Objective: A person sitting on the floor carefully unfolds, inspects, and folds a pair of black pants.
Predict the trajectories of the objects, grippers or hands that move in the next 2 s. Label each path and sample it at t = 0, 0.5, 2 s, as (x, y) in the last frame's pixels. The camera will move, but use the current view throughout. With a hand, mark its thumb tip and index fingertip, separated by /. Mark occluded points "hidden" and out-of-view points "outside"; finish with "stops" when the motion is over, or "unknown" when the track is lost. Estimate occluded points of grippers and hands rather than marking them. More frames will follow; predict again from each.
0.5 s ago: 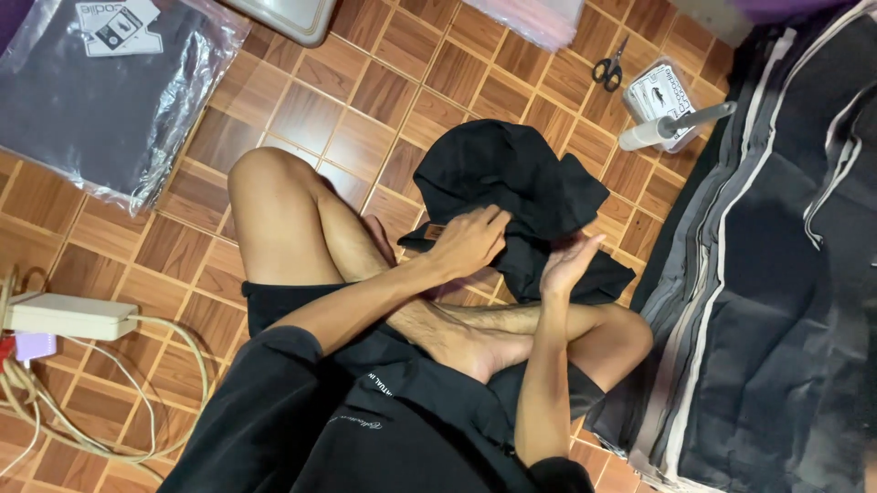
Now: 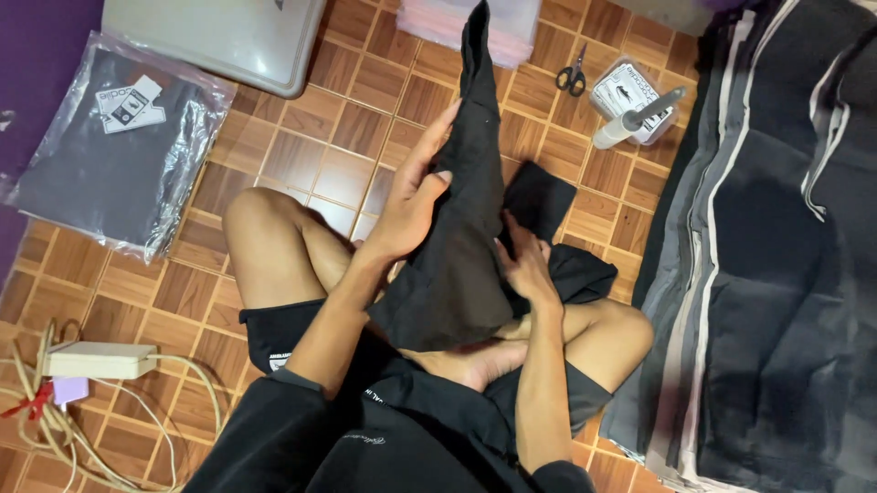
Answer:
black pants: (459, 233) (437, 201) (408, 152)
left hand: (445, 173)/(458, 106) (346, 231)/(381, 191) (334, 185)/(348, 99)
right hand: (497, 244)/(513, 212) (564, 245)/(571, 236) (687, 287)/(692, 302)

